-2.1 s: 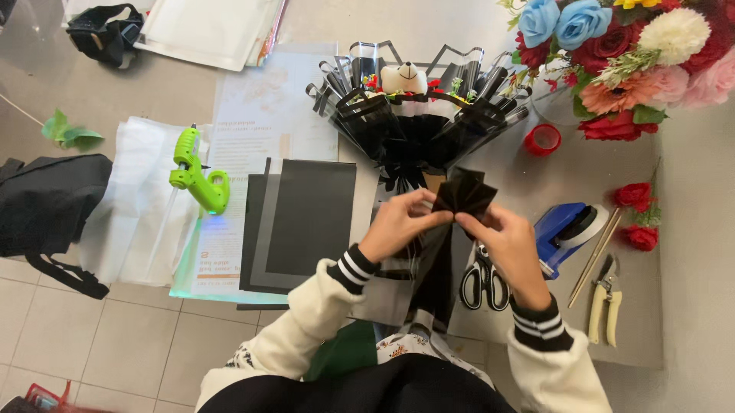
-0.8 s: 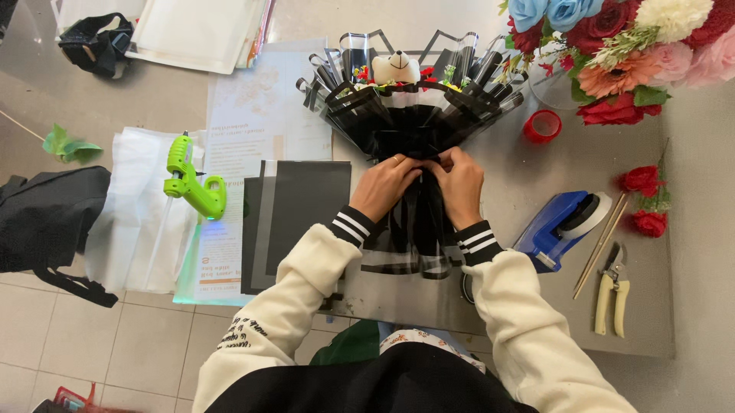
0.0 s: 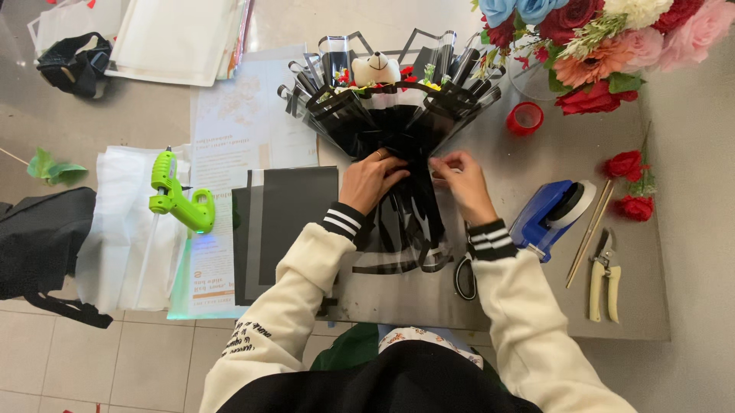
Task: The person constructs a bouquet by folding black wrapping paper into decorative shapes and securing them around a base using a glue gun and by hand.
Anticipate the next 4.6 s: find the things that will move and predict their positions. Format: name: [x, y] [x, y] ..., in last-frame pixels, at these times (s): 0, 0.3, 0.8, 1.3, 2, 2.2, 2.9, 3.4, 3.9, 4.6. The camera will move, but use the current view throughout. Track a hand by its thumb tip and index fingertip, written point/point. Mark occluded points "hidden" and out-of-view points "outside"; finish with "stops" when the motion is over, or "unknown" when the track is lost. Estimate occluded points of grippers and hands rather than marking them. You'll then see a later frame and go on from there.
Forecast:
right hand: [432, 159]/[442, 160] [420, 281]/[445, 262] [432, 278]/[437, 284] [437, 256]/[443, 267] [437, 268]/[450, 274] [453, 200]/[453, 201] [414, 177]/[427, 166] [459, 189]/[463, 179] [552, 244]/[548, 245] [500, 272]/[500, 268]

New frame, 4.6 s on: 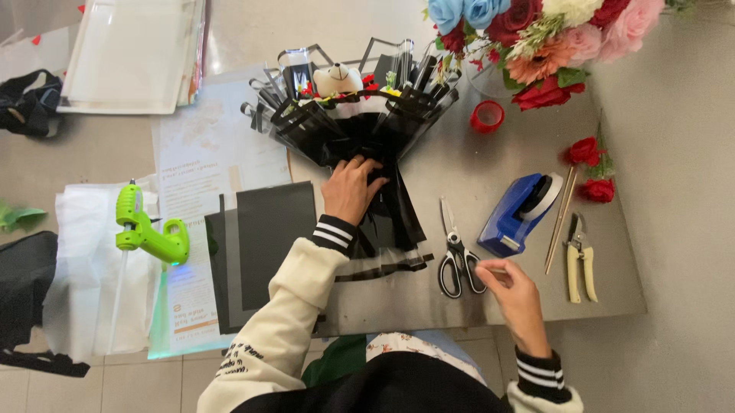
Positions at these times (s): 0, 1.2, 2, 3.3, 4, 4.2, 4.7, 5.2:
black wrapping sheet with clear border: [385, 213] [384, 213] [386, 215] [379, 220] [382, 217] [380, 216] [373, 216] [365, 217]
left hand: [383, 180]/[376, 168] [380, 180]/[373, 165] [379, 180]/[374, 167] [372, 185]/[367, 180] [367, 189]/[362, 174] [371, 192]/[361, 177] [367, 190]/[356, 169] [364, 190]/[351, 166]
right hand: [480, 267]/[479, 263] [386, 162]/[401, 139] [399, 159]/[401, 163] [519, 233]/[515, 232] [478, 266]/[477, 260] [411, 221]/[408, 211] [364, 168]/[363, 158] [364, 164]/[364, 155]

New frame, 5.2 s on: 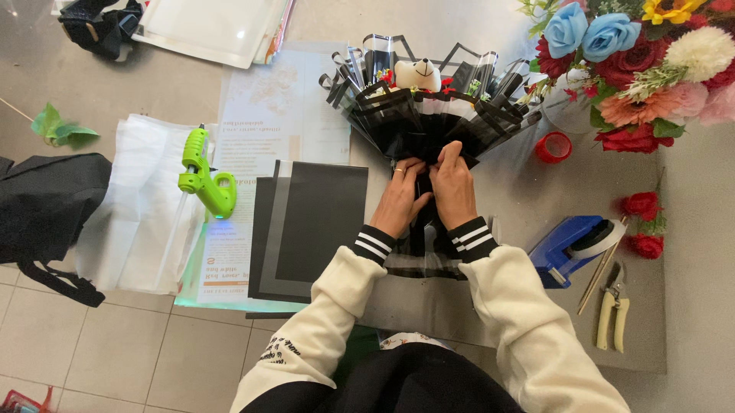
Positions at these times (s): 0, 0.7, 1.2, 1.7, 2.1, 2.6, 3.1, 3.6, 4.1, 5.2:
black wrapping sheet with clear border: [424, 220] [426, 218] [426, 219] [428, 220] [431, 218] [434, 220] [437, 223] [438, 224] [447, 229] [444, 215]
black wrapping sheet with clear border: [319, 224] [319, 224] [319, 224] [319, 224] [319, 224] [319, 224] [319, 224] [319, 224] [319, 224] [324, 280]
left hand: [429, 193]/[424, 166] [426, 195]/[416, 166] [427, 195]/[419, 167] [432, 190]/[418, 167] [431, 192]/[414, 167] [433, 193]/[419, 168] [436, 192]/[420, 170] [453, 202]/[455, 187] [452, 216]/[455, 200] [255, 293]/[270, 267]
right hand: [435, 168]/[441, 159] [429, 166]/[437, 154] [430, 165]/[434, 153] [442, 240]/[454, 225] [440, 274]/[444, 282] [425, 299]/[421, 287] [435, 303]/[437, 293] [465, 266]/[483, 261] [499, 266]/[518, 255] [333, 331]/[307, 331]

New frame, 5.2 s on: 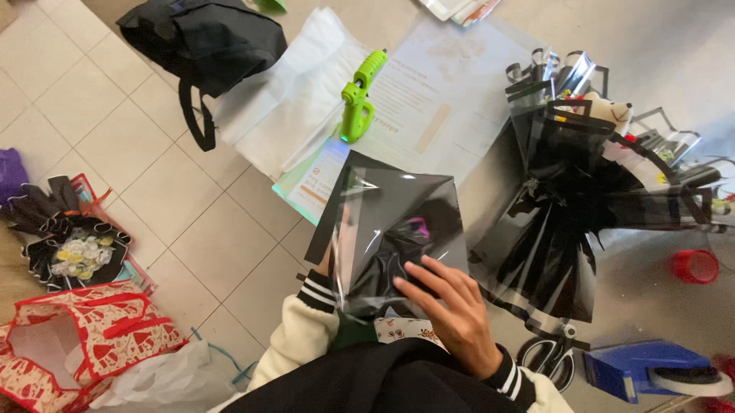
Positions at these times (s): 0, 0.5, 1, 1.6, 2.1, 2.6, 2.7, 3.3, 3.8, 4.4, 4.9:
black wrapping sheet with clear border: [402, 243] [433, 246] [455, 239] [537, 182] [509, 270] [504, 307] [504, 310] [516, 292] [510, 291] [471, 216] [479, 207]
left hand: [343, 216]/[364, 203] [389, 177]/[422, 191] [420, 210]/[437, 196] [527, 182]/[512, 181] [520, 317]/[520, 315] [530, 349]/[536, 344] [533, 350]/[535, 350] [553, 307]/[545, 272] [564, 292]/[566, 224] [504, 167]/[475, 131] [473, 145]/[450, 128]
right hand: [423, 292]/[403, 277] [458, 306]/[438, 290] [543, 254]/[553, 222] [630, 213]/[625, 237] [538, 329]/[535, 318] [579, 365]/[548, 353] [585, 363]/[553, 362] [558, 314]/[566, 292] [568, 300]/[613, 272] [620, 288]/[646, 251] [560, 302]/[559, 307]

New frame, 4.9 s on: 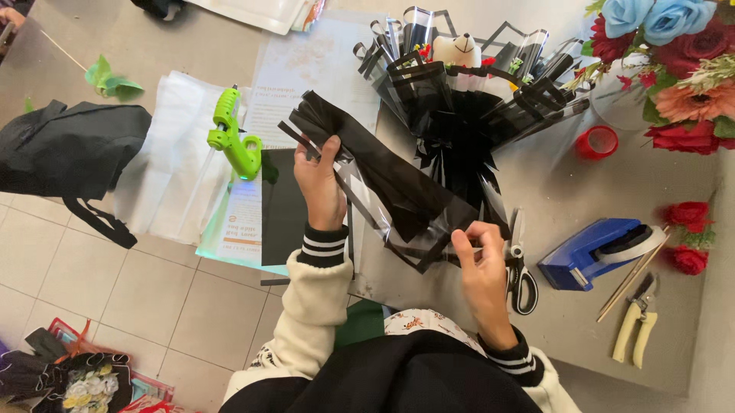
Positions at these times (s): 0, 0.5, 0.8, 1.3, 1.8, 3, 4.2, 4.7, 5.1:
black wrapping sheet with clear border: [385, 184] [366, 185] [376, 196] [431, 250] [419, 239] [488, 242] [482, 231] [429, 251] [416, 205]
left hand: [332, 139]/[312, 132] [324, 146]/[302, 141] [350, 164]/[313, 140] [413, 213]/[379, 159] [409, 200]/[388, 164] [489, 200]/[472, 147] [473, 209]/[435, 133] [423, 225]/[408, 189] [408, 152]/[401, 150]
right hand: [458, 239]/[464, 242] [429, 250]/[425, 254] [455, 244]/[471, 207] [426, 205]/[422, 195] [609, 278]/[623, 284] [582, 288]/[581, 279] [474, 195]/[509, 187] [438, 233]/[439, 211] [422, 151]/[434, 142]

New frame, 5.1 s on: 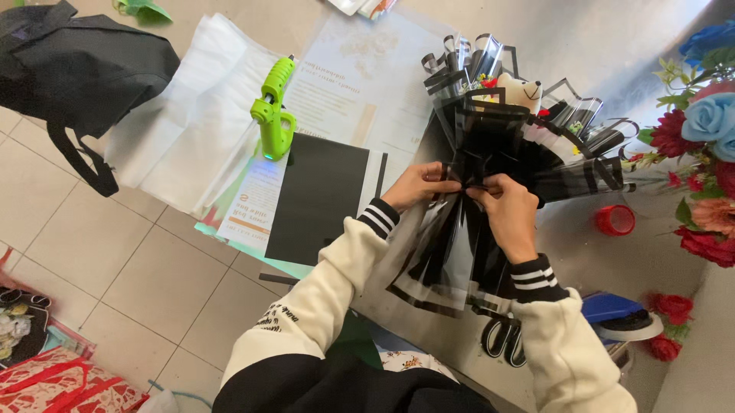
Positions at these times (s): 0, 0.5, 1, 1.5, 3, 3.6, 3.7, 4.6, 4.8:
black wrapping sheet with clear border: [450, 241] [447, 231] [453, 230] [453, 234] [488, 240] stops
left hand: [462, 188]/[454, 182] [462, 182]/[453, 183] [469, 181]/[466, 177] [463, 178]/[455, 181] [489, 176]/[477, 179] [503, 171]/[479, 177] [505, 172]/[483, 181] [495, 183]/[492, 177] [493, 183]/[495, 171]
right hand: [470, 187]/[483, 182] [480, 183]/[484, 176] [483, 182]/[495, 176] [576, 278]/[590, 290] [519, 206]/[526, 170] [507, 190]/[522, 180] [510, 195]/[526, 185] [499, 198]/[519, 188] [510, 190]/[532, 185]

